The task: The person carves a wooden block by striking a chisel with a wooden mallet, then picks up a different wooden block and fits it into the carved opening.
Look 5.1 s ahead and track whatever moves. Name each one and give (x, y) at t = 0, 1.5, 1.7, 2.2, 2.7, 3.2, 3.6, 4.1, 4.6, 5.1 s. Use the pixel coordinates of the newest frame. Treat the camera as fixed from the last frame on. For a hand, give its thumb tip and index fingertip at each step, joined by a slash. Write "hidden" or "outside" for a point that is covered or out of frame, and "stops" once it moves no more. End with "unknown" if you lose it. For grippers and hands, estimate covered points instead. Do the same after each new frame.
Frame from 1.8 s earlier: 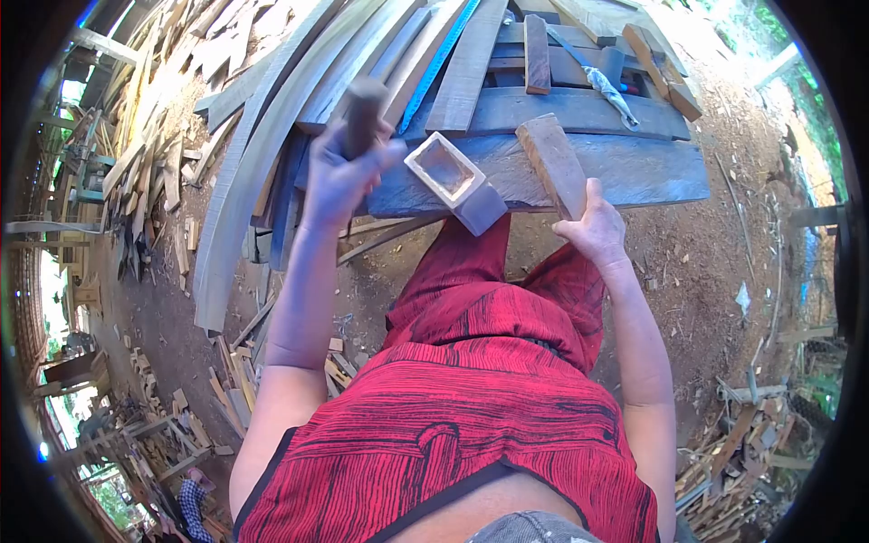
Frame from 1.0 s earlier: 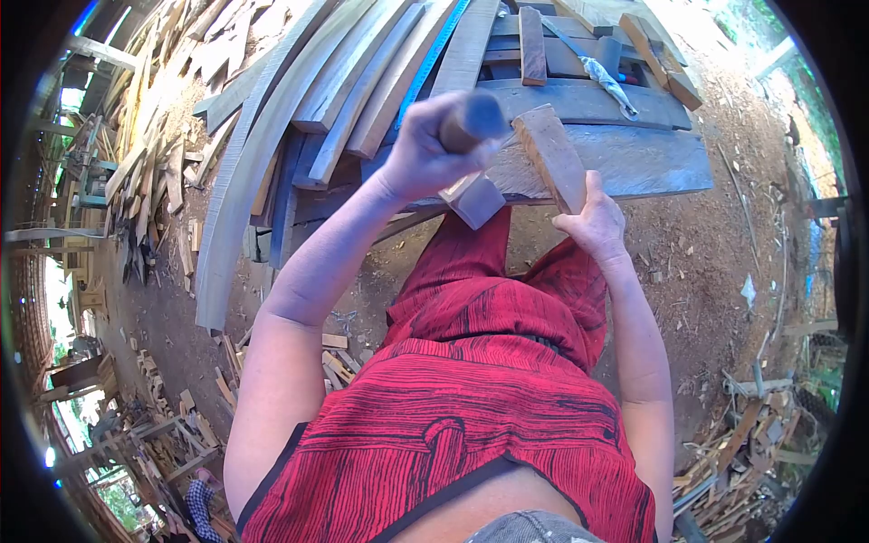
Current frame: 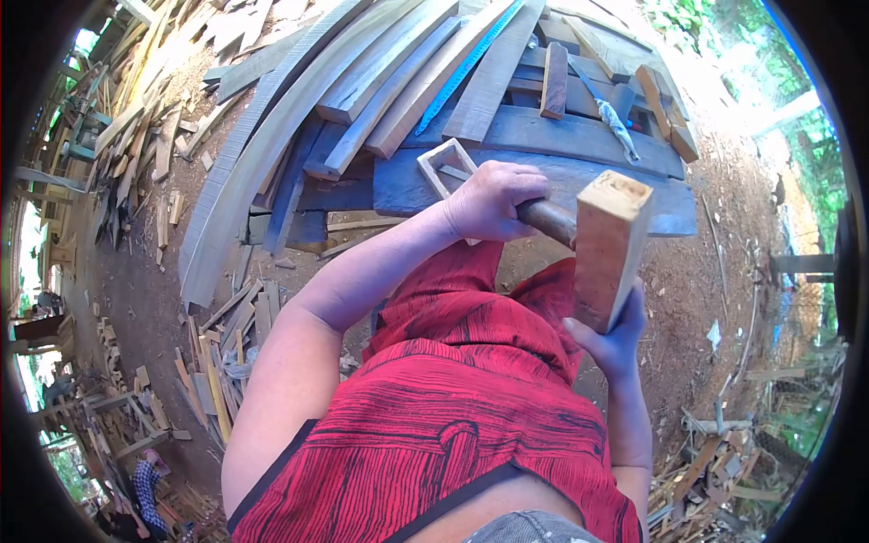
wooden-handled chisel: (538, 214) (490, 150) (486, 135) (487, 141) (464, 103) (456, 102) (474, 118) (471, 118) (473, 131) (474, 102)
solid wooden block mallet: (608, 251) (567, 193) (735, 212) (678, 204) (548, 154) (662, 164) (744, 211) (540, 134) (547, 145) (630, 157)
left hand: (530, 229)/(538, 201) (511, 183)/(516, 157) (500, 174)/(509, 145) (496, 184)/(510, 152) (496, 146)/(486, 128) (498, 131)/(476, 128) (503, 152)/(484, 143) (510, 148)/(495, 131) (516, 158)/(505, 138) (508, 135)/(487, 133)
right hand: (572, 323)/(612, 277) (554, 282)/(601, 230) (613, 295)/(670, 226) (554, 277)/(610, 216) (545, 256)/(583, 197) (609, 270)/(650, 212) (610, 285)/(668, 228) (553, 242)/(588, 178) (561, 251)/(598, 185) (599, 263)/(646, 202)

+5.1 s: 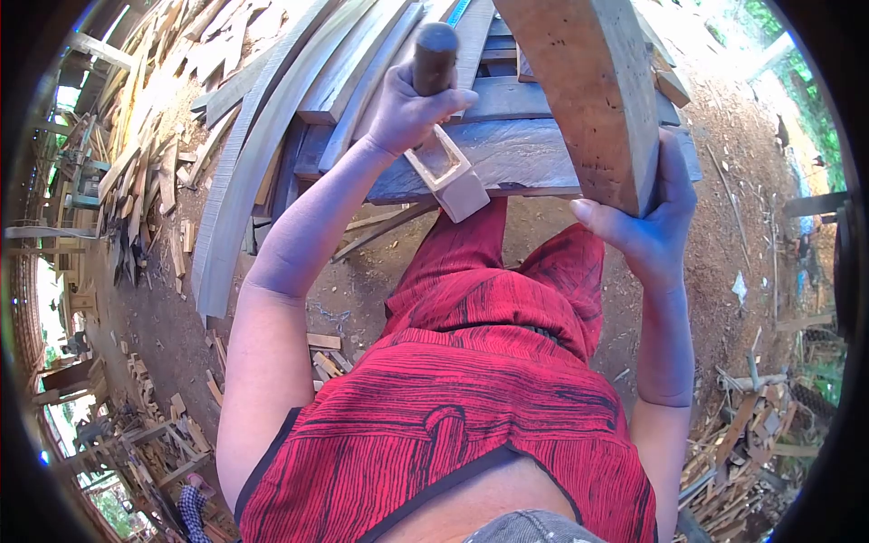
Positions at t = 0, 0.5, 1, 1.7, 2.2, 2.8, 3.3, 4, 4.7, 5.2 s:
wooden-handled chisel: (432, 73) (477, 93) (460, 89) (494, 167) (422, 93) (460, 125) (515, 171) (545, 189) (529, 185) (520, 172)
solid wooden block mallet: (591, 88) (582, 88) (598, 81) (560, 104) (558, 105) (568, 108) stops
left hand: (472, 98)/(451, 100) (501, 121)/(493, 102) (493, 116)/(473, 105) (517, 173)/(502, 159) (468, 95)/(451, 99) (503, 142)/(482, 133) (472, 167)/(474, 128) (423, 149)/(429, 118) (425, 147)/(434, 115) (412, 151)/(409, 125)
right hand: (581, 203)/(620, 133) (590, 196)/(625, 132) (571, 187)/(607, 119) (588, 157)/(607, 136) (587, 157)/(607, 137) (578, 159)/(615, 119) (537, 206)/(538, 166) (549, 211)/(554, 191) (528, 208)/(534, 196) (548, 200)/(555, 160)

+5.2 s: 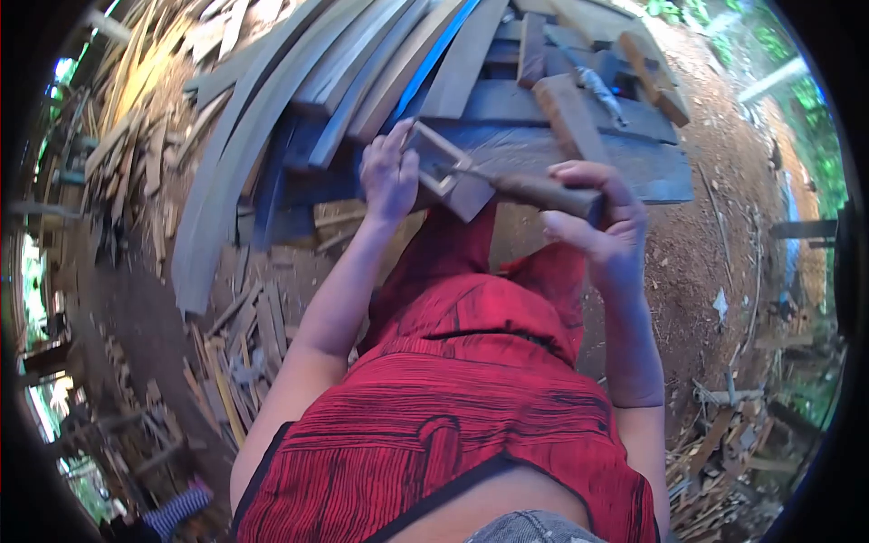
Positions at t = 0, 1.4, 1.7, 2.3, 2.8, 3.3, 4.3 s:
wooden-handled chisel: (523, 189) (513, 159) (523, 155) (520, 147) stops
hollowed wooden block: (447, 170) (446, 167) (423, 172) (423, 172) (423, 172) (429, 169) (442, 163)
left hand: (407, 152)/(406, 125) (448, 194)/(414, 131) (533, 194)/(527, 123) outside unknown
right hand: (549, 220)/(560, 180) (568, 146)/(574, 142) (543, 138)/(556, 124) (579, 128)/(576, 127) (577, 129)/(569, 122) (577, 135)/(568, 126) (578, 142)/(579, 121)

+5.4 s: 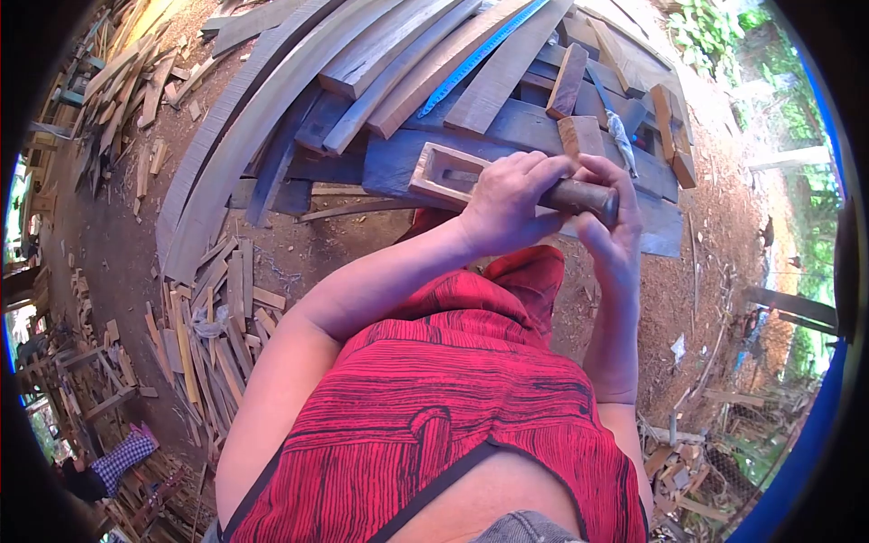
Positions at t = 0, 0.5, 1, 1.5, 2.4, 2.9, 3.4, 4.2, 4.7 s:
wooden-handled chisel: (559, 194) (559, 216) (558, 200) (554, 204) (536, 187) (521, 187) (519, 199) (517, 210) (512, 187)
solid wooden block mallet: (582, 143) (585, 158) (731, 265) (688, 288) (618, 232) (681, 267) (641, 275) (600, 237) (592, 225)
left hand: (558, 218)/(572, 158) (550, 231)/(567, 197) (554, 219)/(566, 184) (549, 222)/(565, 189) (526, 203)/(540, 172) (513, 207)/(529, 172) (512, 215)/(520, 186) (504, 224)/(520, 201) (505, 207)/(518, 175)
right hand: (580, 213)/(589, 160) (568, 194)/(611, 164) (674, 255)/(693, 228) (627, 287)/(661, 265) (583, 291)/(625, 255) (608, 285)/(642, 258) (609, 292)/(652, 264) (556, 288)/(595, 255) (555, 287)/(595, 246)

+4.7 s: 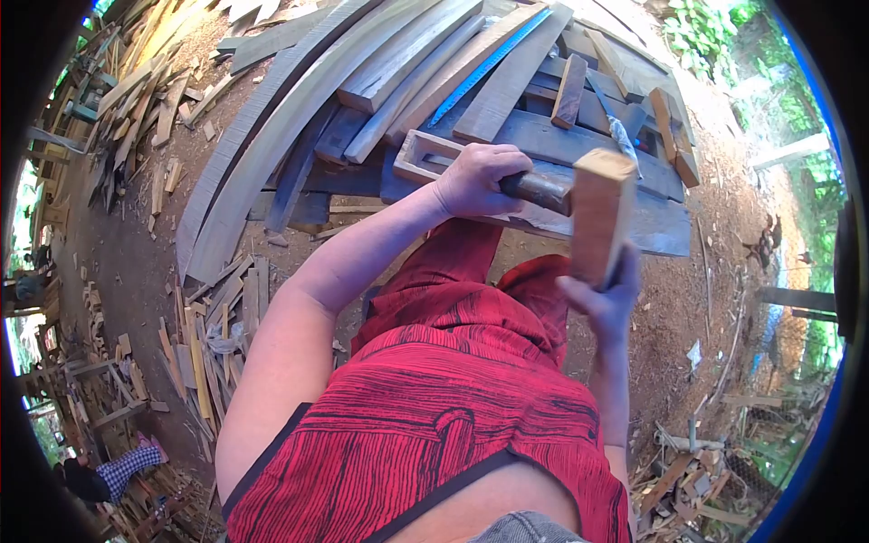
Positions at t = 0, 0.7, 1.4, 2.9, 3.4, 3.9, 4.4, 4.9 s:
solid wooden block mallet: (599, 217) (589, 232) (663, 258) (702, 269) (674, 253) (616, 219) (591, 214) (589, 214)
right hand: (568, 278)/(604, 238) (554, 279)/(577, 246) (591, 267)/(629, 235) (651, 271)/(676, 248) (608, 263)/(632, 235) (572, 268)/(616, 231) (552, 268)/(589, 231) (552, 272)/(590, 233)

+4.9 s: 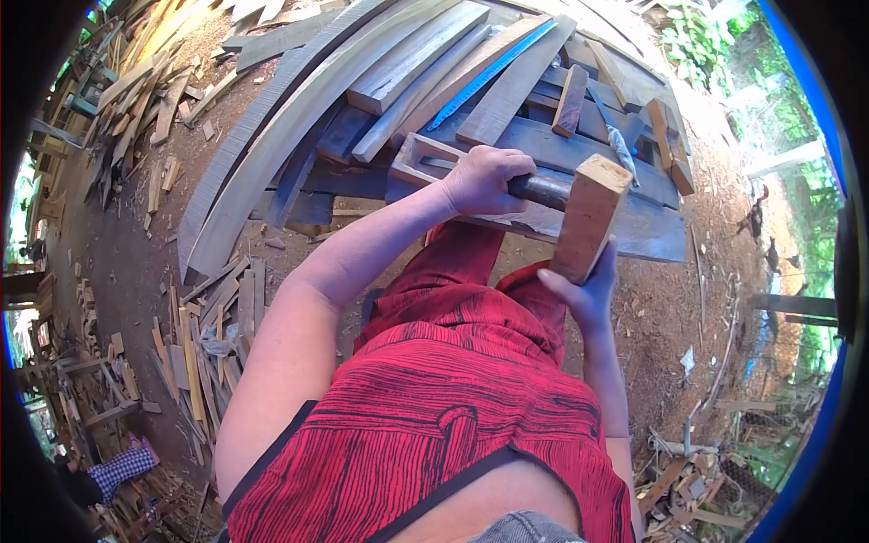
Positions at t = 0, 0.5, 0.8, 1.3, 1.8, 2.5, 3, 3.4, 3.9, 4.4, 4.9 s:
wooden-handled chisel: (525, 187) (524, 185) (523, 187) (521, 186) (520, 186) (480, 148) (443, 80) (525, 209) (514, 207) stops
solid wooden block mallet: (591, 217) (593, 219) (759, 335) (769, 338) (747, 302) (673, 257) (672, 257) (667, 256) (677, 259) (603, 227) (616, 223)
left hand: (518, 204)/(528, 175) (521, 199)/(525, 174) (515, 202)/(523, 173) (514, 201)/(525, 174) (515, 202)/(524, 175) (499, 172)/(502, 148) (479, 100)/(468, 92) (518, 225)/(526, 197) (508, 222)/(515, 194) stops
right hand: (556, 273)/(591, 236) (555, 271)/(588, 235) (725, 318)/(747, 287) (733, 329)/(762, 294) (702, 304)/(725, 273) (630, 289)/(647, 266) (619, 291)/(646, 264) (616, 290)/(644, 261) (623, 291)/(651, 261) (567, 290)/(607, 251) (585, 278)/(615, 248)

